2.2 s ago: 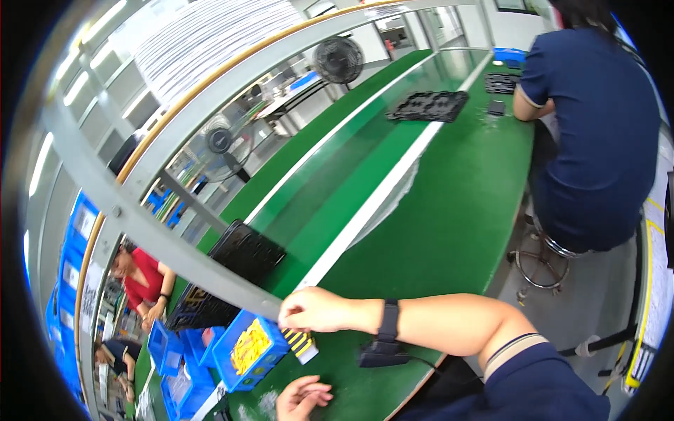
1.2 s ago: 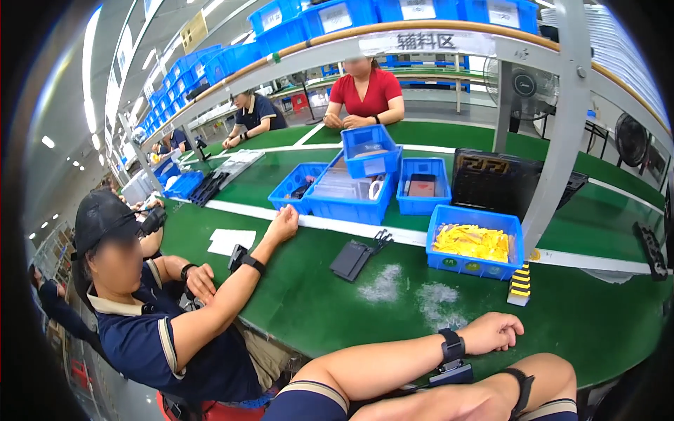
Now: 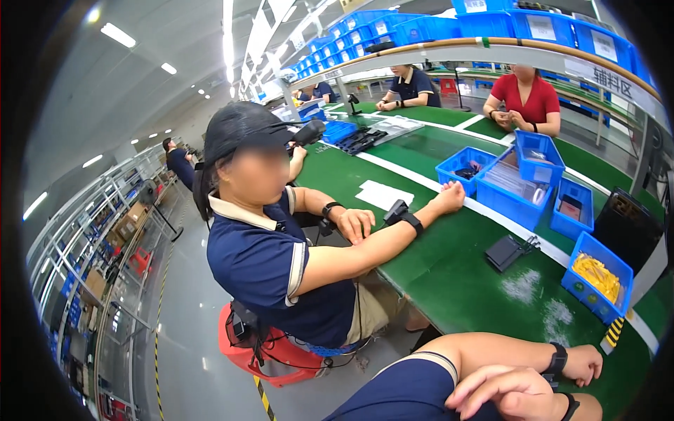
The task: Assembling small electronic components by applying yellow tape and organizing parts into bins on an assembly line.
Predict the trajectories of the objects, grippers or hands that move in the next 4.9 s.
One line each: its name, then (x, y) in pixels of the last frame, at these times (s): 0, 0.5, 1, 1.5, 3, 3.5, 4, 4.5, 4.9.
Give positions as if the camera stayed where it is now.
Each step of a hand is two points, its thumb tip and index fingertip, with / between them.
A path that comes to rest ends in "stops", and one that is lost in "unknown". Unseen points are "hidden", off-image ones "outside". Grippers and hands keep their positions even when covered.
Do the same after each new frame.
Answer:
left hand: (587, 377)/(591, 378) (582, 371)/(589, 373) (581, 379)/(588, 379) (579, 382)/(588, 382) (556, 367)/(562, 365) (548, 371)/(562, 361) (548, 371)/(562, 360) (552, 365)/(559, 358) (552, 363)/(558, 358)
right hand: (516, 396)/(472, 417) (495, 395)/(490, 390) (510, 406)/(503, 399) (527, 400)/(524, 392) (565, 347)/(566, 341) (551, 356)/(555, 336) (554, 354)/(553, 340) stops

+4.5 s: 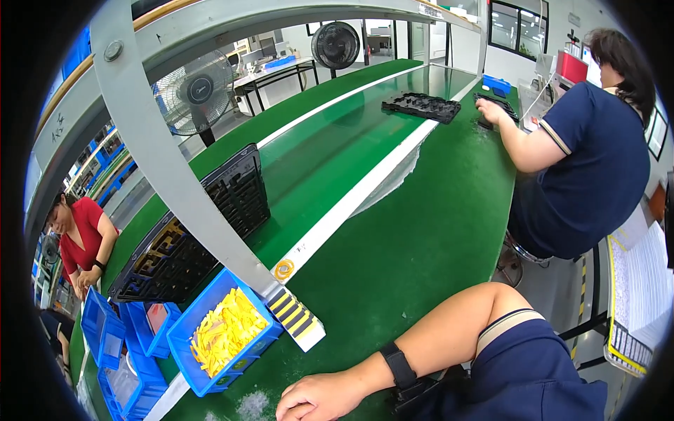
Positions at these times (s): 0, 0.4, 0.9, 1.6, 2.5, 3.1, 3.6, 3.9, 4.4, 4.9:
left hand: outside/(315, 406) outside/(315, 406) outside/(316, 405) outside/(316, 405) (345, 411)/(338, 389) (343, 392)/(340, 383) (345, 390)/(337, 383) (346, 391)/(338, 382) (348, 396)/(341, 385) (348, 397)/(343, 385)
right hand: outside/(287, 419) outside/(288, 418) outside/(288, 420) outside (322, 414)/(296, 412) (332, 396)/(311, 392) (327, 397)/(312, 388) (326, 399)/(312, 387) (333, 397)/(313, 389) (334, 400)/(311, 393)

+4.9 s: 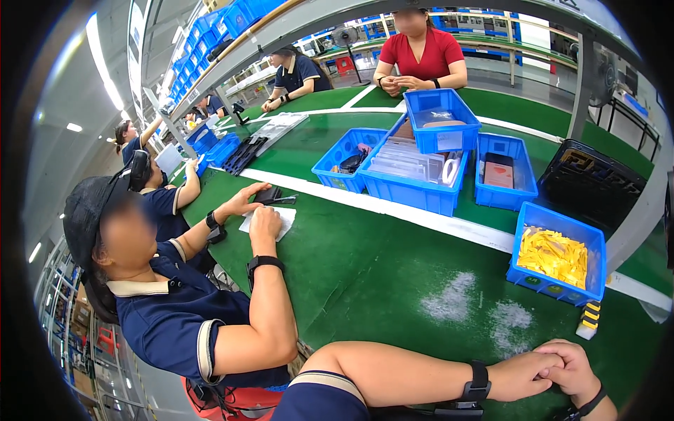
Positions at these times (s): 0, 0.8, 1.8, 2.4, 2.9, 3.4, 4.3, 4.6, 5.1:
left hand: (545, 384)/(555, 374) (550, 381)/(555, 373) (545, 380)/(557, 370) (526, 380)/(540, 368) (531, 373)/(535, 361) (534, 379)/(546, 367) (546, 379)/(558, 369) (543, 379)/(555, 368) (536, 380)/(549, 367)
right hand: (537, 375)/(538, 354) (539, 374)/(541, 354) (538, 371)/(534, 352) (527, 367)/(524, 342) (518, 363)/(512, 346) (530, 370)/(524, 350) (536, 372)/(536, 351) (531, 376)/(533, 350) (530, 374)/(530, 349)

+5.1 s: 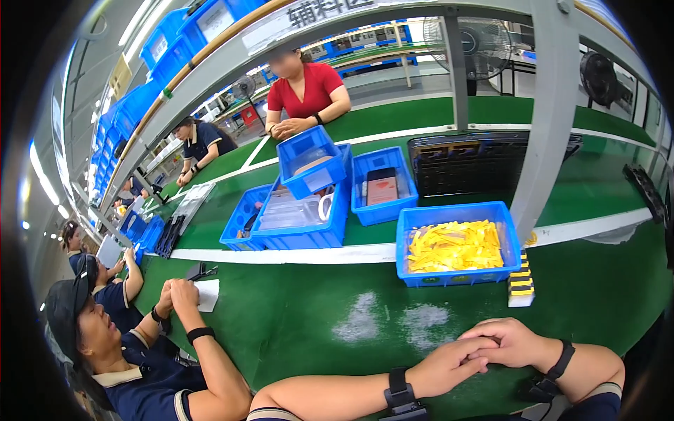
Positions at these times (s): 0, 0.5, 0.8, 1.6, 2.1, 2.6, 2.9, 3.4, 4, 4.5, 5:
left hand: (484, 363)/(495, 346) (479, 362)/(492, 346) (479, 361)/(492, 344) (480, 364)/(492, 348) (481, 371)/(495, 353) (489, 370)/(500, 355) (489, 371)/(500, 356) (479, 375)/(494, 355) (479, 375)/(495, 355) (477, 374)/(490, 359) (465, 364)/(475, 350)
right hand: (474, 360)/(462, 338) (473, 359)/(459, 338) (473, 357)/(460, 338) (472, 360)/(459, 339) (474, 368)/(460, 344) (474, 368)/(461, 344) (475, 367)/(462, 343) (474, 368)/(461, 343) (474, 369)/(460, 343) (469, 367)/(457, 341) (451, 360)/(440, 339)

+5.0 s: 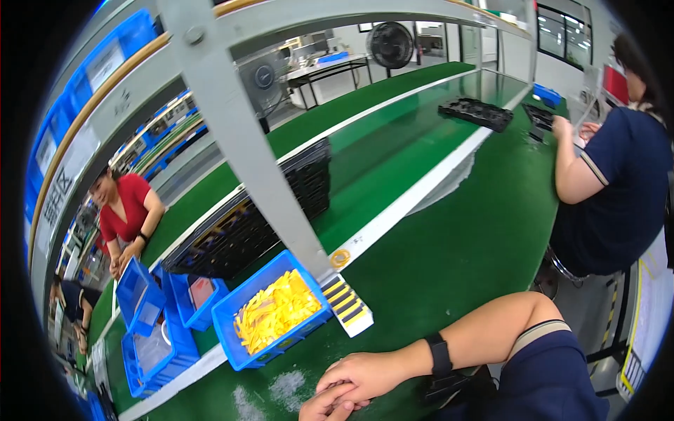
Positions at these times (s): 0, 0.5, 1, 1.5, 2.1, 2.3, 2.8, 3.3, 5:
black electronic module with cables: (536, 135) (536, 135) (536, 135) (536, 135) (459, 226) (464, 222) (467, 213) (473, 206) outside
left hand: (353, 403)/(356, 385) (345, 403)/(348, 385) (347, 401)/(351, 384) (348, 403)/(351, 384) (347, 396)/(351, 380) (349, 394)/(354, 377) (352, 393)/(357, 376) (355, 394)/(359, 378) (282, 400)/(278, 389)
right hand: (344, 403)/(321, 392) (335, 403)/(320, 394) (338, 401)/(318, 392) (341, 403)/(319, 395) (454, 247)/(455, 225) (463, 239)/(470, 209) (470, 230)/(480, 212) (479, 218)/(487, 204) (373, 301)/(360, 298)

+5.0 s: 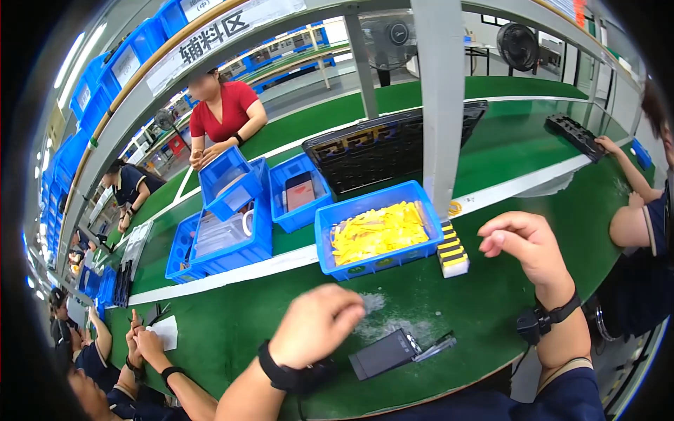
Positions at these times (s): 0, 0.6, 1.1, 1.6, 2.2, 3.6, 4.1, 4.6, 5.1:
stack of black plastic trays: (575, 137) (575, 137) (575, 137) (545, 182) (570, 253) (600, 224) (576, 220) (573, 236) (579, 230)
left hand: (360, 315)/(358, 304) (298, 201)/(306, 177) (299, 204)/(306, 179) (299, 202)/(302, 173) (294, 200)/(297, 170) (293, 195)/(294, 173) (291, 203)/(292, 179) (294, 204)/(296, 185) (243, 188)/(241, 168)
right hand: (494, 239)/(483, 234) (496, 249)/(489, 244) (503, 245)/(498, 241) (536, 218)/(540, 192) (602, 280)/(604, 267) (607, 304)/(601, 298) (589, 295)/(580, 291) stops

